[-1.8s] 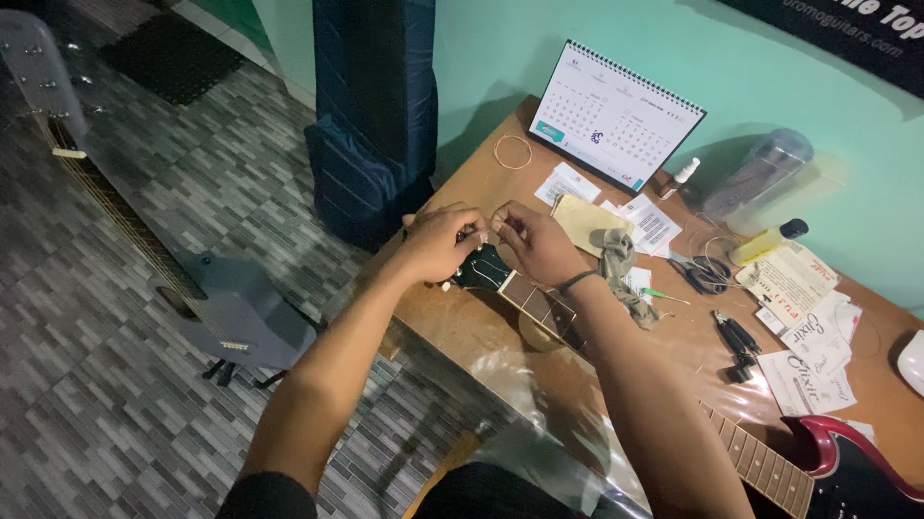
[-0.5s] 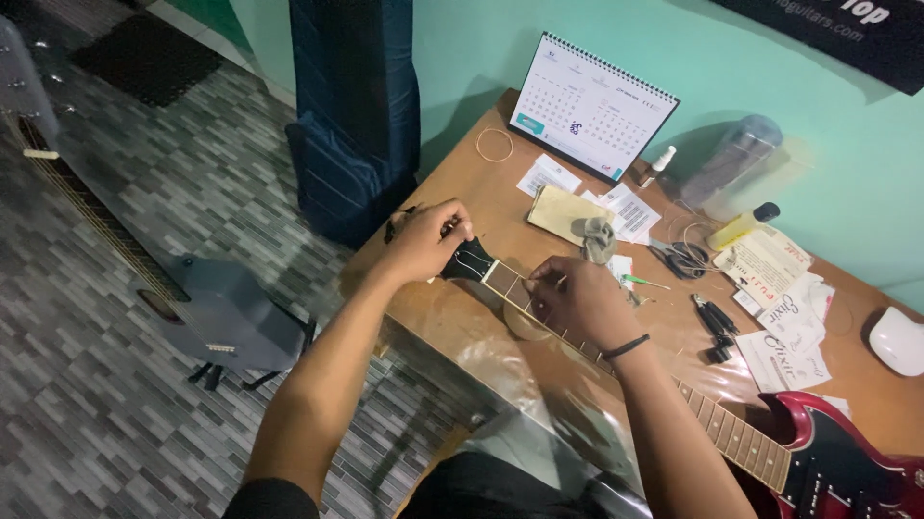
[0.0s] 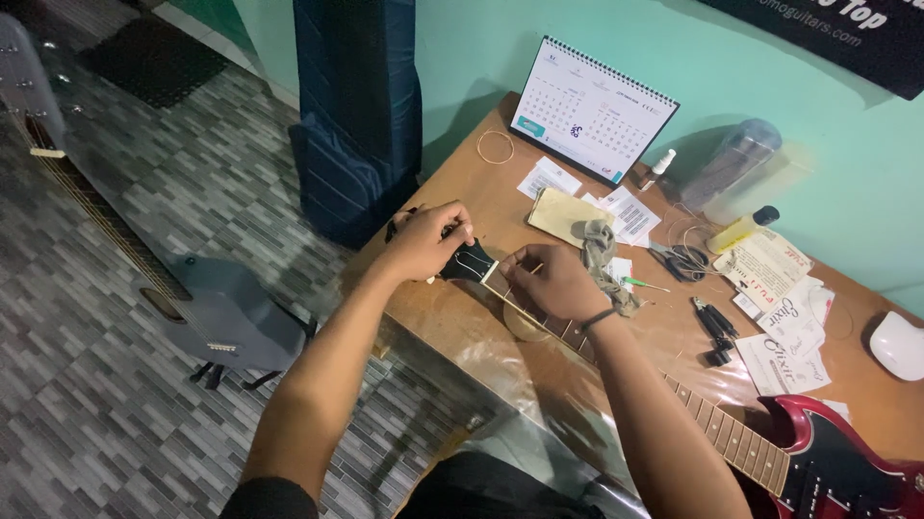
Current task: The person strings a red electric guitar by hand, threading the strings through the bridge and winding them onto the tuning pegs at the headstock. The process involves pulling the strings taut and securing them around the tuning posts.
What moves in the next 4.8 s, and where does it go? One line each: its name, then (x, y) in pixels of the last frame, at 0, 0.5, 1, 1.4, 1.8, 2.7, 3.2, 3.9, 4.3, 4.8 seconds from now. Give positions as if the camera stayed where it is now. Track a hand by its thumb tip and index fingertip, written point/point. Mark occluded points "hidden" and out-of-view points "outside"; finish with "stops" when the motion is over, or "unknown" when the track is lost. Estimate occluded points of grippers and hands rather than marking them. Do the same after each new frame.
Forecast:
thin metal guitar string: (494, 257) (496, 260) (482, 247) (484, 248) (485, 248) (489, 251) (492, 253) (501, 265) (571, 320) (615, 344)
left hand: (468, 227)/(469, 238) (469, 228)/(470, 237) (467, 226)/(469, 236) (466, 225)/(468, 235) (465, 225)/(468, 236) (466, 226)/(469, 235) (466, 224)/(467, 236) (470, 225)/(468, 234) (469, 222)/(466, 224) (450, 212)/(446, 219)
right hand: (509, 273)/(508, 270) (517, 277)/(519, 282) (487, 258)/(496, 258) (494, 257)/(501, 261) (492, 255)/(494, 259) (499, 262)/(501, 259) (510, 274)/(503, 269) (525, 296)/(518, 282) (673, 390)/(675, 377) (816, 495)/(828, 476)

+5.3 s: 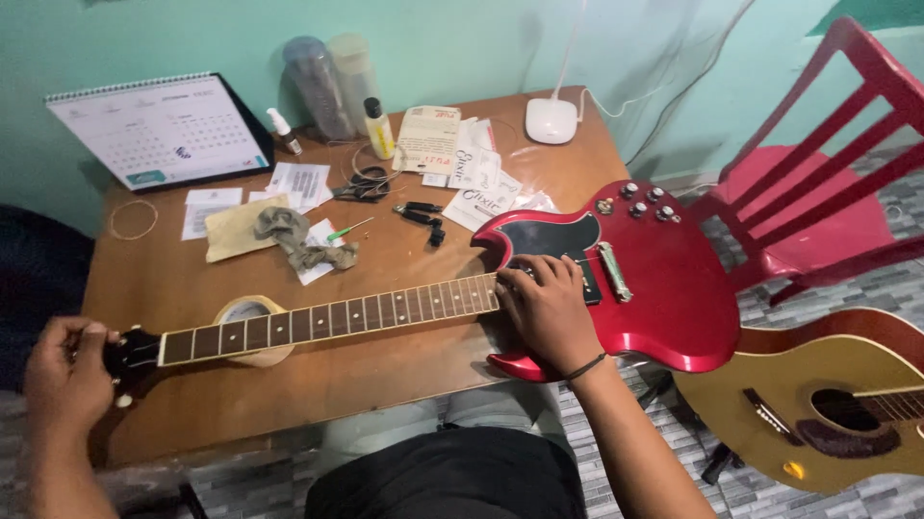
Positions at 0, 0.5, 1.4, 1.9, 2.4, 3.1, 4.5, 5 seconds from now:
thin metal guitar string: (325, 310) (224, 322) (112, 332) (114, 335) (103, 339) (104, 339) (103, 342) (99, 344)
left hand: (98, 328)/(103, 334) (101, 332)/(113, 329) (80, 339)/(97, 336) (77, 339)/(91, 344) (71, 341)/(84, 350) (75, 339)/(88, 345) (68, 342)/(78, 348) (51, 345)/(65, 354)
right hand: (498, 288)/(502, 274) (289, 289)/(287, 282) (142, 329)/(134, 335) (135, 332)/(144, 337) (132, 332)/(138, 337) (99, 333)/(130, 335) (139, 330)/(124, 338) (138, 331)/(126, 338)

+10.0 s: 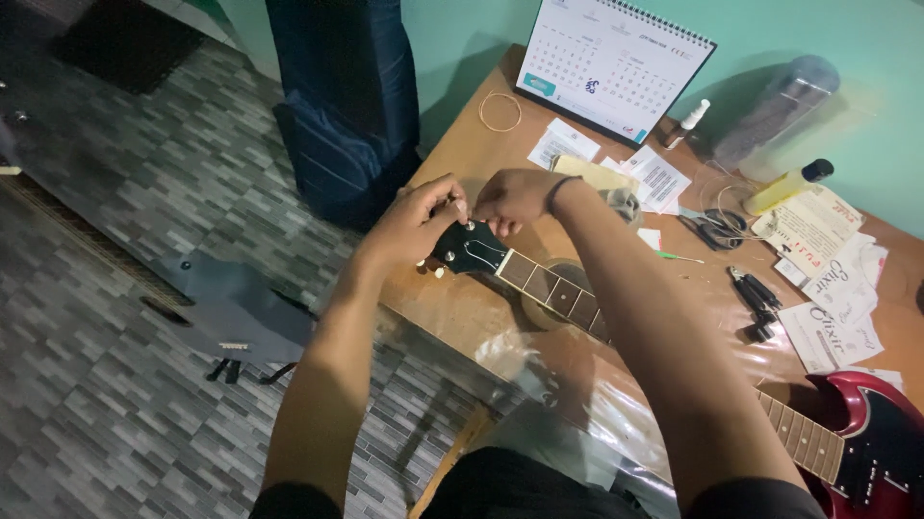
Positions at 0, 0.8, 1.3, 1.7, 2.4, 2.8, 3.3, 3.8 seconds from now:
thin metal guitar string: (472, 219) (470, 216) (499, 228) (523, 252) (467, 216) stops
right hand: (472, 220)/(480, 227) (478, 225)/(466, 213) (528, 235)/(530, 232) (573, 290)/(574, 288) (468, 211)/(475, 213) (481, 223)/(468, 217) (468, 218)/(483, 228) (484, 226)/(471, 220)

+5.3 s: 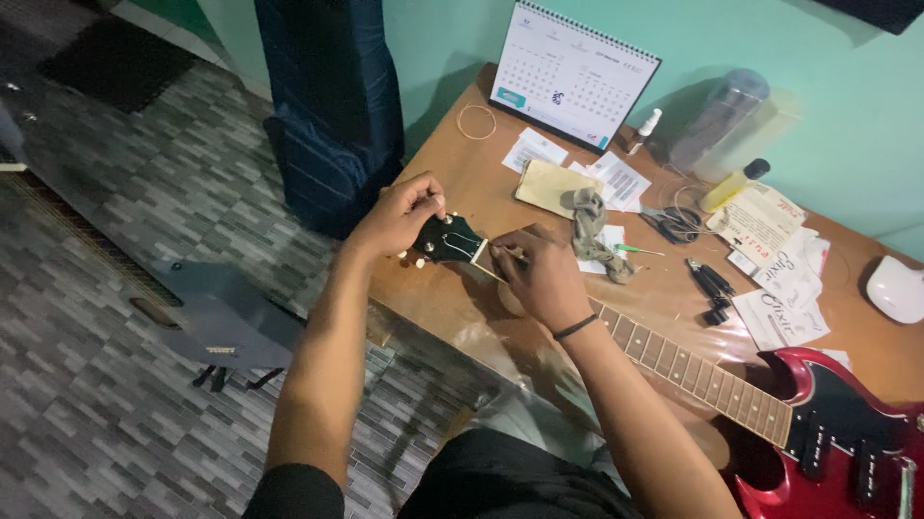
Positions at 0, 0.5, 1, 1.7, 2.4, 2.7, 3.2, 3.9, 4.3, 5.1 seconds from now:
thin metal guitar string: (474, 234) (469, 233) (446, 210) stops
left hand: (443, 198)/(444, 205) (439, 196)/(440, 205) (433, 199)/(433, 205) (432, 197)/(434, 204) (435, 195)/(437, 203) (436, 198)/(437, 203) (433, 194)/(437, 202) (436, 196)/(438, 205) (433, 205)/(434, 212) (432, 216)/(433, 225)
right hand: (498, 249)/(494, 245) (496, 244)/(497, 239) (450, 208)/(465, 219) (463, 221)/(451, 214) (449, 202)/(451, 207) (444, 211)/(453, 213) (462, 223)/(448, 214) stops

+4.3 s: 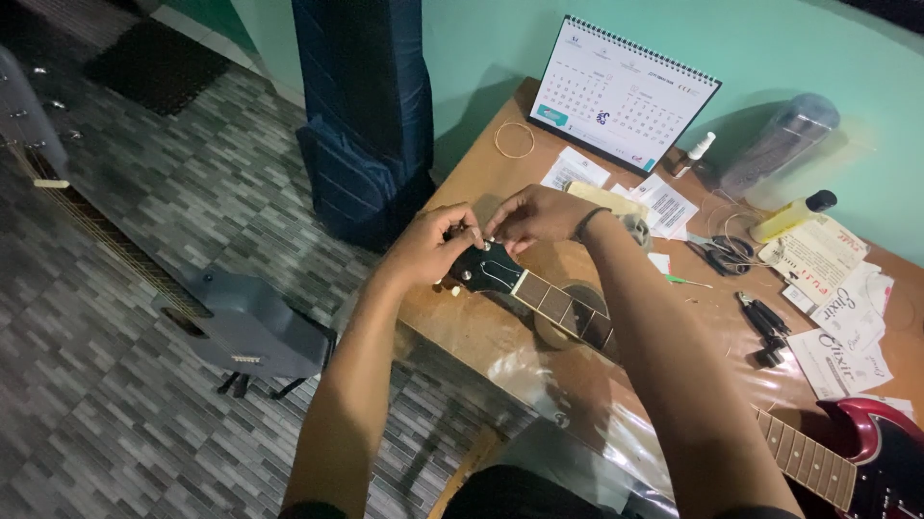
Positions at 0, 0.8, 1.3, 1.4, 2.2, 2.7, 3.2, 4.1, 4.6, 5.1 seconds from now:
thin metal guitar string: (485, 239) (484, 240) (489, 240) (488, 240) (493, 238) (493, 235) (492, 238) (655, 353) (647, 347) (554, 275)
left hand: (476, 236)/(476, 243) (474, 247)/(475, 255) (480, 258)/(480, 264) (482, 259)/(481, 264) (491, 261)/(495, 266) (495, 263)/(499, 265) (492, 261)/(495, 264) (510, 270)/(512, 273) (513, 271)/(512, 277) (490, 264)/(491, 268)
right hand: (500, 243)/(488, 236) (499, 244)/(485, 236) (497, 243)/(488, 238) (502, 239)/(488, 240) (492, 234)/(495, 236) (499, 237)/(495, 236) (494, 239)/(493, 234) (786, 432)/(781, 420) (771, 415)/(759, 400) (614, 288)/(619, 282)

